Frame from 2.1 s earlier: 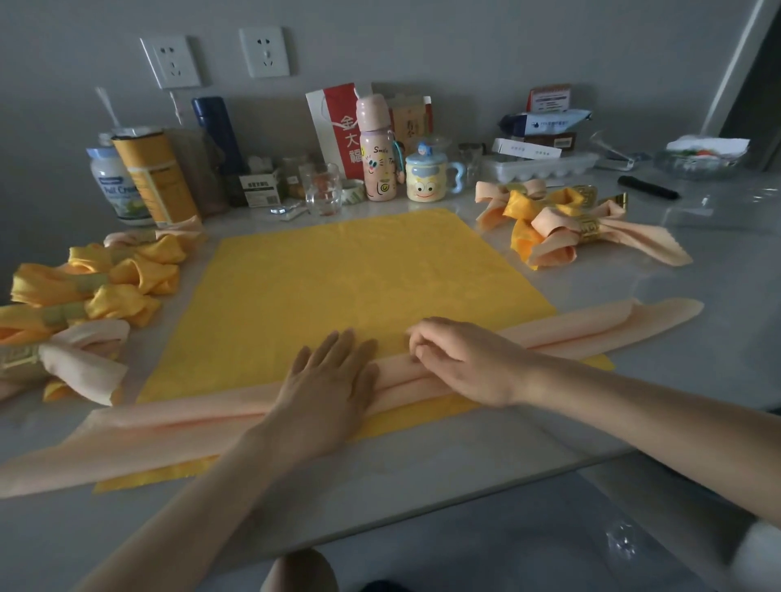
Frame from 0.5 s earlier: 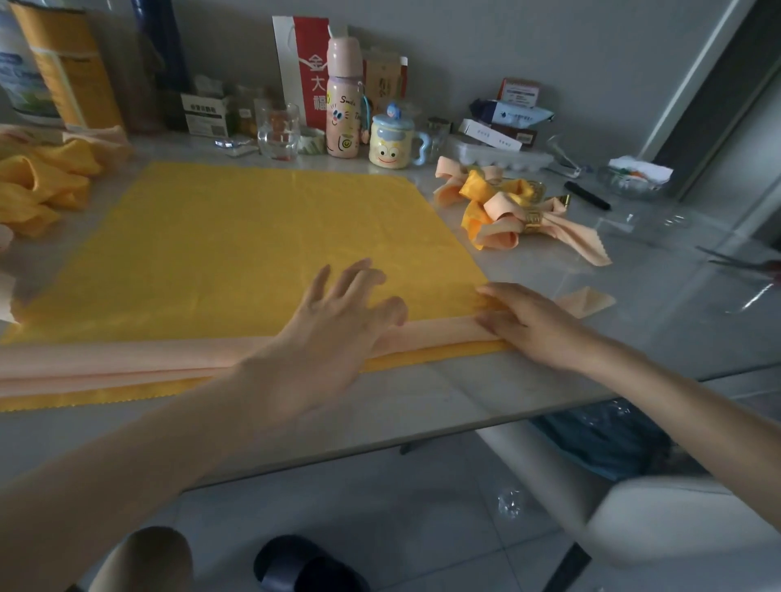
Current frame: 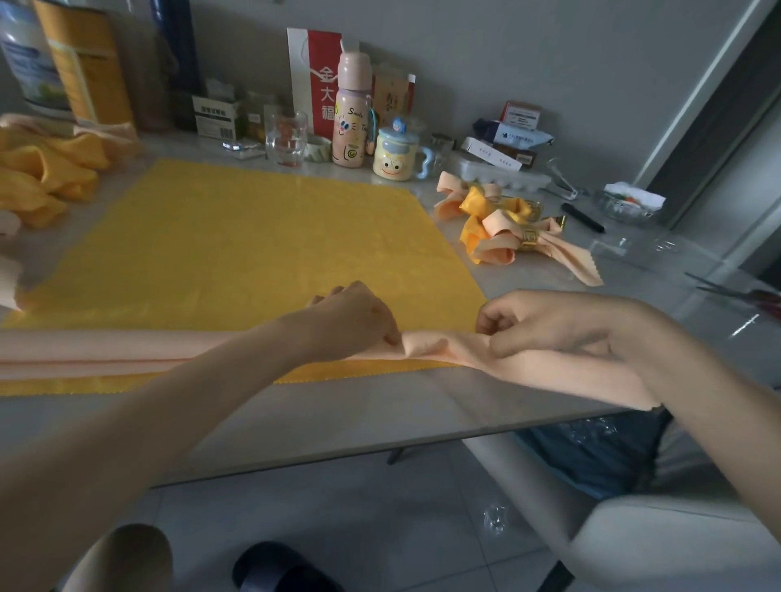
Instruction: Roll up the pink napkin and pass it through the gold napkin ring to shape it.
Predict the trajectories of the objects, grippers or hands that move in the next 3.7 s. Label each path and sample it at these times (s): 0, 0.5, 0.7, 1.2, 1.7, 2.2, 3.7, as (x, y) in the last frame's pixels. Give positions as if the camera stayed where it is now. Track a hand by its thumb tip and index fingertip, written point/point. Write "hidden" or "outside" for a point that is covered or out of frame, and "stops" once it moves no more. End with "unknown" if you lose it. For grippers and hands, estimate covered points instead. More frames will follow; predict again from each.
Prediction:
pink napkin: (378, 349) (294, 353) (301, 356) (334, 341) (296, 322) (320, 260) (338, 265)
left hand: (407, 338)/(404, 359) (373, 337)/(390, 324) (379, 349)/(390, 343) (353, 350)/(359, 314) (252, 347)/(225, 342) (308, 243)/(291, 250) (307, 244)/(305, 245)
right hand: (480, 357)/(479, 354) (332, 357)/(338, 384) (379, 334)/(366, 335) (351, 358)/(347, 338) (369, 306)/(371, 316) (379, 264)/(382, 264) (329, 269)/(335, 280)

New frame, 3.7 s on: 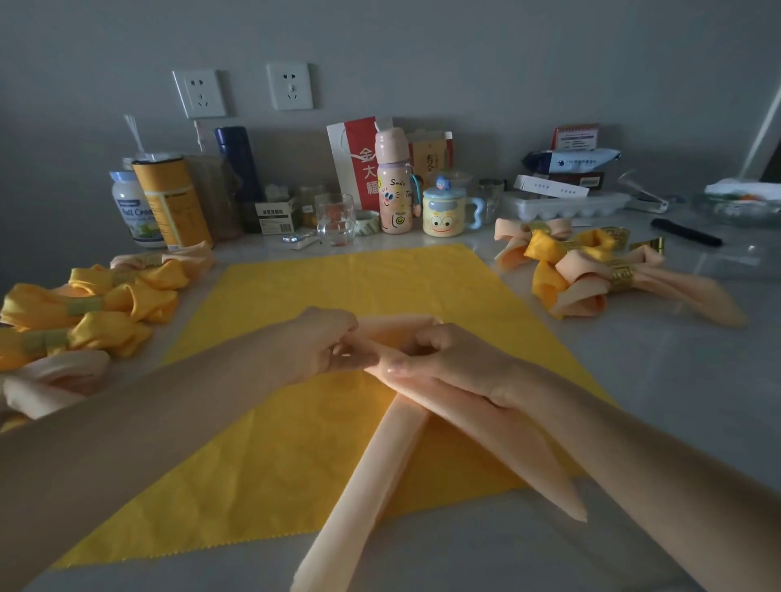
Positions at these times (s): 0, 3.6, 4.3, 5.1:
pink napkin: (393, 354) (385, 329) (356, 331) (354, 338)
gold napkin ring: (650, 247) (448, 305) (469, 349) (501, 358)
left hand: (359, 336)/(357, 335) (385, 323)/(337, 316) (435, 360)/(447, 337) (428, 357)/(435, 349)
right hand: (383, 365)/(391, 373) (451, 304)/(440, 288) (458, 336)/(437, 344) (502, 344)/(462, 323)

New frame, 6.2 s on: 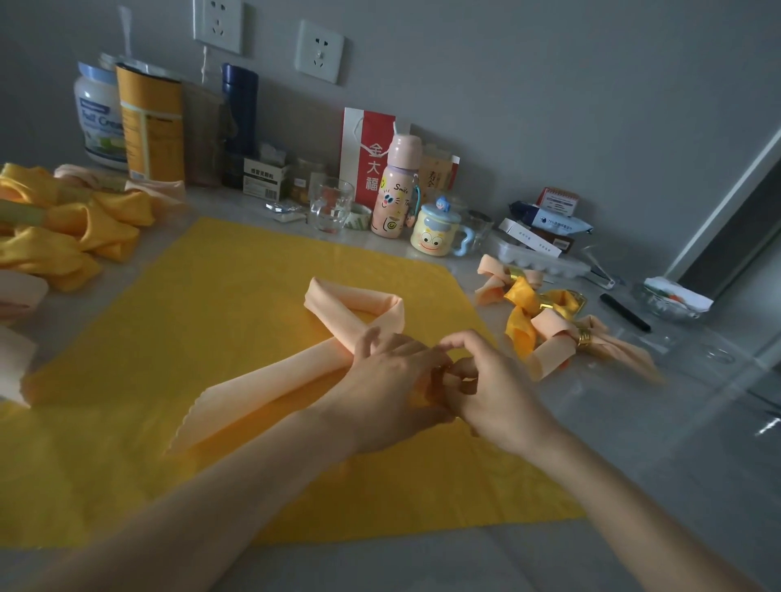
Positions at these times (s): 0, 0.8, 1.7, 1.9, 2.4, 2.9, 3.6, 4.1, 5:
pink napkin: (351, 339) (373, 313) (344, 331) (346, 332) (350, 344) (346, 367) (350, 383) (400, 344) (401, 323)
gold napkin ring: (439, 385) (380, 361) (359, 340) (369, 337) (386, 338) (378, 353) (389, 348) (384, 317) (400, 295)
left hand: (457, 405)/(461, 346) (383, 372)/(403, 318) (388, 283)/(390, 261) (398, 304)/(385, 291) (364, 316)/(358, 325) (352, 356)/(370, 356) (396, 359)/(408, 331) (382, 337)/(397, 300) (424, 303)/(397, 321)
right hand: (440, 373)/(433, 348) (407, 359)/(417, 377) (375, 348)/(368, 346) (378, 348)/(378, 336) (397, 339)/(385, 351) (376, 352)/(390, 378) (401, 337)/(390, 351) (435, 326)/(408, 331) (416, 324)/(396, 312)

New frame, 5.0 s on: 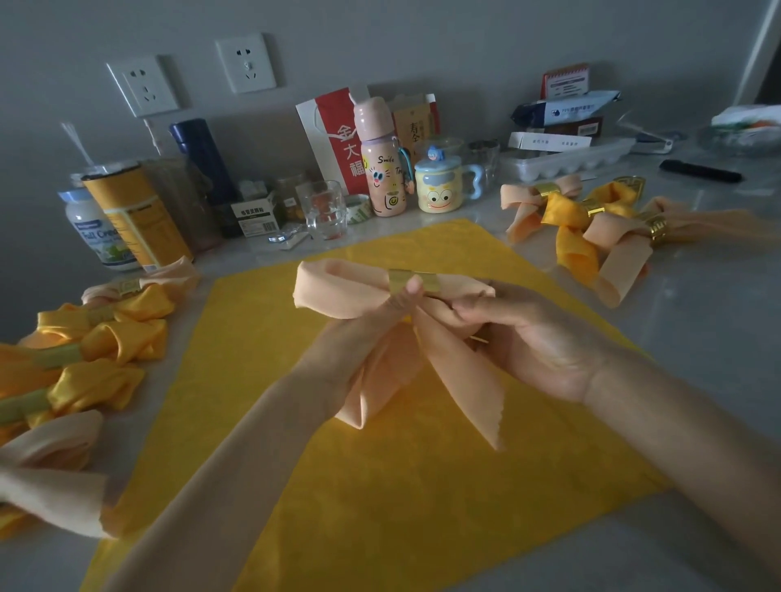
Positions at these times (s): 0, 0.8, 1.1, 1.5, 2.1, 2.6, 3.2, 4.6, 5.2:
pink napkin: (427, 315) (445, 318) (442, 320) (444, 330) (450, 327) (458, 317) (461, 280) (427, 307) (388, 302)
gold napkin ring: (412, 286) (417, 306) (425, 305) (422, 313) (431, 313) (440, 301) (441, 275) (407, 284) (367, 281)
left hand: (439, 288)/(425, 310) (425, 346)/(421, 283) (421, 284)/(444, 324) (419, 291)/(429, 366) (432, 299)/(449, 315) (447, 304)/(441, 312) (339, 246)/(386, 269) (429, 287)/(432, 290) (381, 275)/(399, 282)
right hand: (442, 311)/(419, 304) (480, 292)/(450, 293) (472, 291)/(448, 289) (449, 298)/(432, 292) (446, 292)/(433, 301) (471, 294)/(441, 279) (506, 238)/(453, 247) (457, 275)/(430, 294) (428, 362)/(437, 369)

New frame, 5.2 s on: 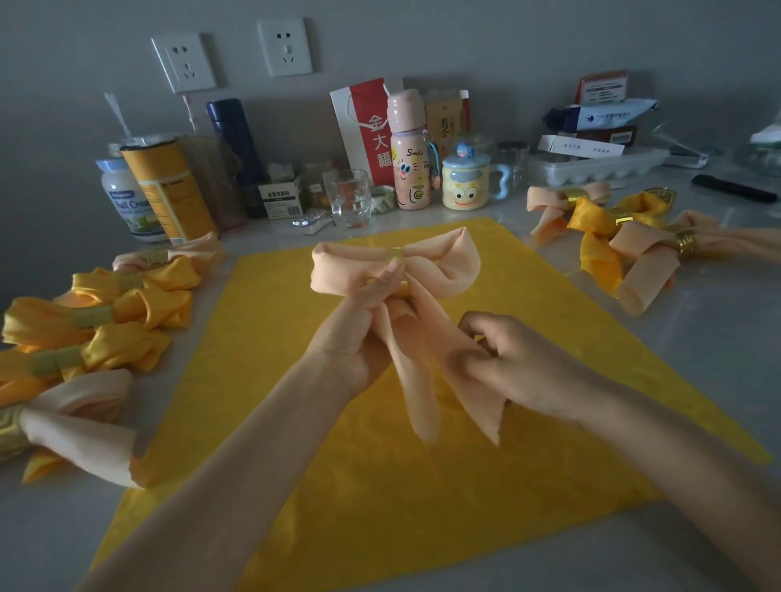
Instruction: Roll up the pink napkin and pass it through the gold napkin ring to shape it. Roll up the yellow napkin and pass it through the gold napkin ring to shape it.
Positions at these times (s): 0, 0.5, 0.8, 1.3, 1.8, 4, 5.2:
pink napkin: (415, 290) (450, 282) (431, 296) (473, 279) (725, 252) outside outside
gold napkin ring: (397, 269) (477, 270) (442, 275) (472, 279) (742, 257) (761, 271) (761, 271)
yellow napkin: (384, 397) (384, 397) (384, 397) (384, 397) (384, 397) (397, 418) (358, 430)
left hand: (412, 264)/(427, 272) (487, 299)/(502, 293) (464, 286)/(470, 294) (513, 347)/(491, 311) (458, 352)/(470, 339) (285, 349)/(263, 296) (329, 528)/(411, 460)
right hand: (449, 353)/(457, 360) (441, 318)/(444, 317) (462, 317)/(449, 313) (481, 300)/(483, 279) (720, 277)/(717, 255) (499, 343)/(489, 301) (433, 371)/(435, 337)

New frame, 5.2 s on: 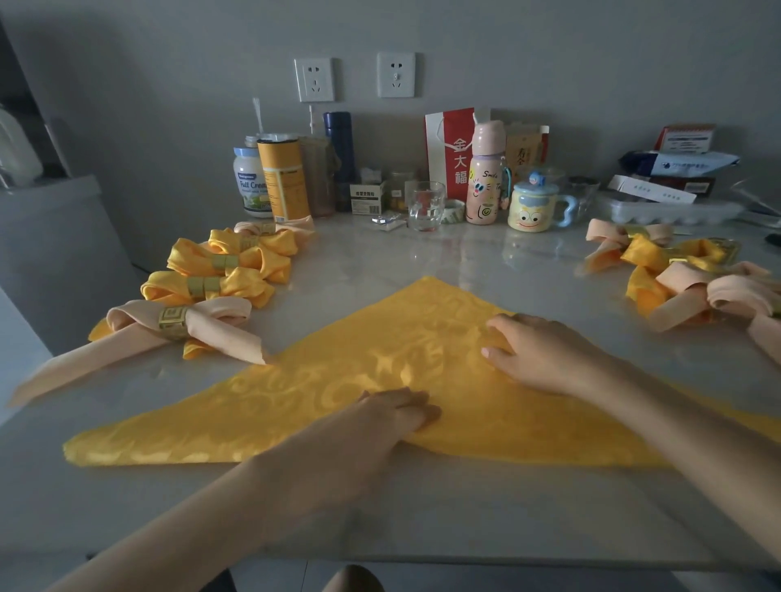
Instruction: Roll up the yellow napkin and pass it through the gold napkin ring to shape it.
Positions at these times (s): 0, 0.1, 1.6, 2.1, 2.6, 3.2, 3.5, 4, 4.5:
yellow napkin: (415, 372) (417, 386) hidden (374, 385) (378, 391) (436, 381) (470, 395) (447, 409) (436, 404)
left hand: (387, 427)/(453, 396) (388, 474)/(453, 427) unknown
right hand: (479, 343)/(484, 321) (460, 371)/(458, 335) unknown

